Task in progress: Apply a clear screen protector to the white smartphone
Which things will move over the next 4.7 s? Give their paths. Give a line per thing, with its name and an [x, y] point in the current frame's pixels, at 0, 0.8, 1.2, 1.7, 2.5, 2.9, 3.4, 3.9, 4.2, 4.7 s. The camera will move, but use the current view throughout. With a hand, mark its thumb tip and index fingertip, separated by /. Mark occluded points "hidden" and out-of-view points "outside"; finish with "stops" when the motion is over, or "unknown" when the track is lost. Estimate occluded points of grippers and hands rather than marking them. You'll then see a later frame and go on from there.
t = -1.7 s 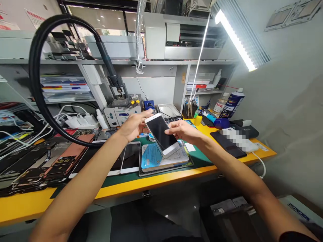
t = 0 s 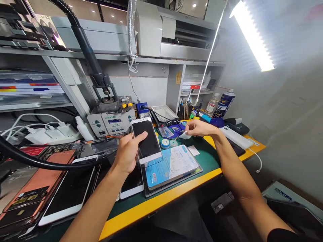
white smartphone: [146, 140] [146, 140] [157, 147] [161, 155] [161, 157] [157, 149] [143, 136] [137, 134] [138, 134] [141, 135]
small white cleaning wipe: [185, 136] [160, 151] [165, 135] [171, 131] [168, 132] [170, 140] [164, 150] [160, 149] [157, 153] [165, 146]
clear screen protector: [148, 146] [148, 146] [158, 153] [161, 160] [160, 163] [159, 155] [144, 142] [137, 140] [138, 139] [141, 140]
left hand: [150, 133]/[148, 131] [151, 131]/[150, 132] [162, 139]/[162, 136] [169, 147]/[168, 149] [170, 149]/[167, 154] [163, 141]/[162, 140] [148, 130]/[146, 129] [140, 128]/[136, 128] [140, 128]/[137, 129] [144, 128]/[140, 128]
right hand: [185, 136]/[188, 134] [161, 155]/[159, 154] [165, 137]/[163, 136] [170, 132]/[170, 132] [168, 132]/[168, 135] [167, 136]/[171, 136] [159, 148]/[166, 146] [158, 148]/[162, 147] [157, 153]/[157, 152] [162, 142]/[164, 144]

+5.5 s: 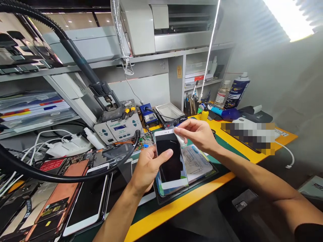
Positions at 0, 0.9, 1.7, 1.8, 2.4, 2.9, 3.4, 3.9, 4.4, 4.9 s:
white smartphone: [171, 159] [172, 169] [155, 150] [154, 150] [149, 147] [154, 148] [159, 146] [163, 163] [165, 168] [168, 170]
small white cleaning wipe: [181, 138] [170, 139] [202, 131] [199, 131] [173, 142] stops
clear screen protector: [171, 166] [172, 178] [158, 157] [156, 157] [151, 154] [156, 154] [162, 150] [168, 164] [174, 164] [177, 166]
left hand: [176, 149]/[175, 145] [180, 159]/[177, 160] [159, 144]/[158, 140] [157, 143]/[156, 139] [151, 141]/[149, 137] [155, 141]/[153, 138] [153, 138]/[155, 138] [148, 168]/[144, 156] [150, 178]/[145, 168] [157, 179]/[149, 173]
right hand: [175, 132]/[178, 132] [162, 136]/[168, 137] [200, 124]/[208, 127] [197, 125]/[205, 126] [170, 140]/[175, 140] [173, 133]/[177, 137] [168, 148]/[168, 145] [177, 154]/[172, 151] [193, 178]/[171, 152] [193, 174]/[175, 153]

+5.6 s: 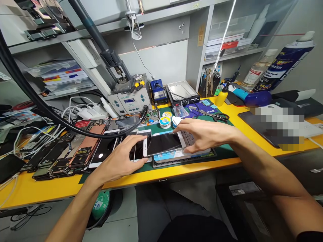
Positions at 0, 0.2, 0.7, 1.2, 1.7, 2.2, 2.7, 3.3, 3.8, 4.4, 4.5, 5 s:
clear screen protector: [173, 141] [173, 142] [174, 141] [174, 142] [171, 142] [165, 146] [163, 145] stops
left hand: [147, 157]/[147, 137] [146, 157]/[146, 138] [147, 159]/[148, 144] [148, 160]/[148, 144] [148, 158]/[147, 140] [148, 157]/[146, 138] [147, 158]/[143, 136] stops
right hand: [186, 150]/[175, 134] [186, 150]/[175, 135] [186, 149]/[177, 137] [187, 150]/[176, 138] [177, 154]/[172, 136] [158, 162]/[152, 138] [155, 158]/[152, 140] [155, 158]/[155, 143] [155, 158]/[157, 144] [155, 157]/[158, 145] stops

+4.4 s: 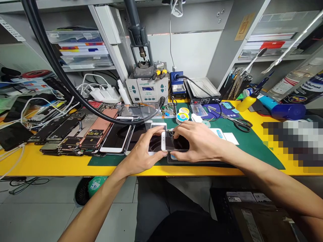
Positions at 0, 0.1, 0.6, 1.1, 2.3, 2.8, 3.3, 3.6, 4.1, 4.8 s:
right hand: [174, 153]/[177, 140] [174, 153]/[177, 140] [174, 153]/[179, 142] [174, 153]/[179, 142] [175, 153]/[180, 143] [175, 153]/[180, 143] [174, 153]/[181, 144] [175, 153]/[182, 144] [175, 153]/[182, 144] [175, 154]/[184, 145]

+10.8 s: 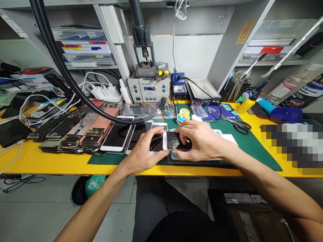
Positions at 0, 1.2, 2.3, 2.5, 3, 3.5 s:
clear screen protector: [184, 143] [184, 143] [187, 144] [193, 143] [207, 142] [209, 143]
right hand: [177, 152]/[186, 145] [177, 153]/[187, 146] [185, 158]/[184, 140] [201, 157]/[190, 129] [211, 158]/[202, 128] [213, 156]/[204, 130]

